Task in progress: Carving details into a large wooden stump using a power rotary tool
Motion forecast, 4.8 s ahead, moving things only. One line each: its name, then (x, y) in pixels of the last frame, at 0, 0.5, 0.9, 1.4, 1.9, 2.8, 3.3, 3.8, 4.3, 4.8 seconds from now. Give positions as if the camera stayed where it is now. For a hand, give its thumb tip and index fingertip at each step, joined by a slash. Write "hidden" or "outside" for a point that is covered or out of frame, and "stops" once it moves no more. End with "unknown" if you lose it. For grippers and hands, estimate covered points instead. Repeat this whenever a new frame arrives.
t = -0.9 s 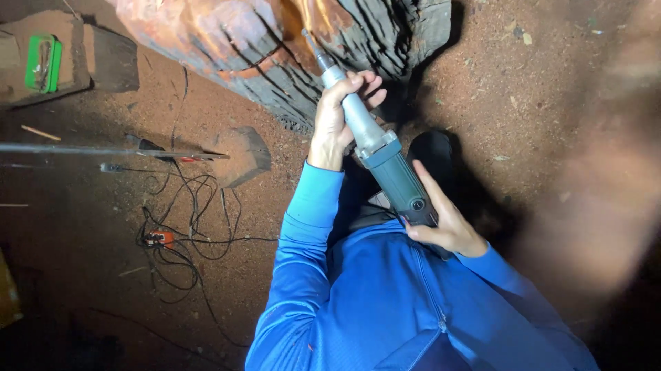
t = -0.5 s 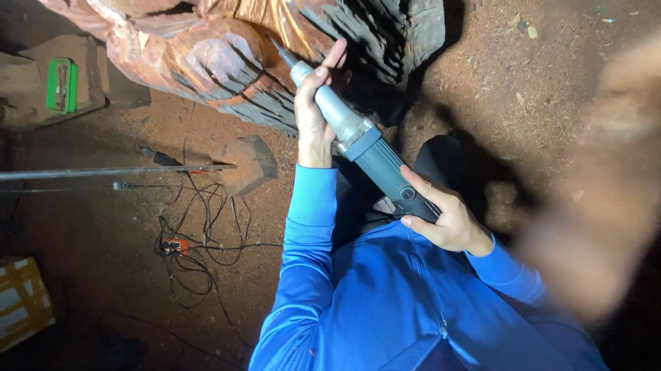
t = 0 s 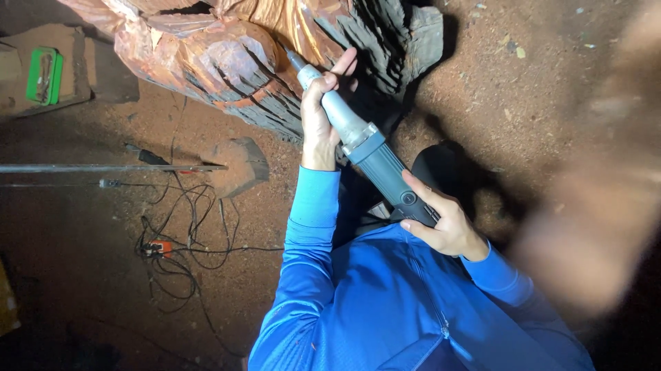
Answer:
left hand: (329, 82)/(338, 70) (335, 76)/(347, 48) (337, 71)/(346, 46) (336, 72)/(347, 50) (338, 74)/(347, 63) (338, 77)/(340, 78) (340, 73)/(353, 59) (342, 73)/(352, 55) (339, 75)/(348, 66) (337, 76)/(350, 49)
right hand: (408, 228)/(405, 177) (407, 216)/(406, 163) (400, 219)/(406, 166) (401, 223)/(404, 167) (397, 227)/(404, 171) (396, 230)/(401, 173) (399, 230)/(408, 171) (395, 231)/(405, 173) (400, 230)/(406, 173) (401, 227)/(407, 171)

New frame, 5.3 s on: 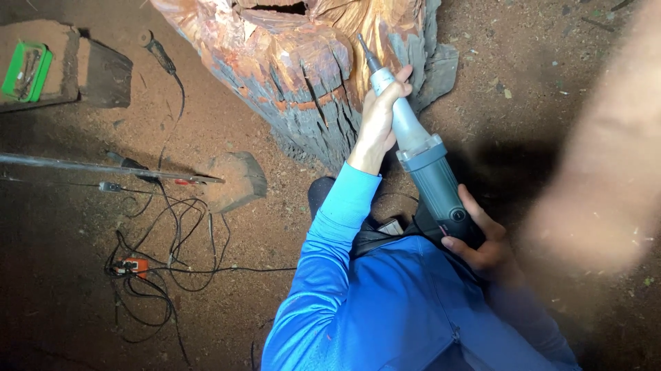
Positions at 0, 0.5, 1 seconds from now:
teal and silver rotary grinder: (422, 157) (421, 157) (445, 134)
left hand: (404, 91)/(410, 71) (404, 94)/(412, 73) (413, 65)/(422, 46)
right hand: (447, 245)/(459, 190) (444, 245)/(457, 192) (478, 210)/(486, 161)

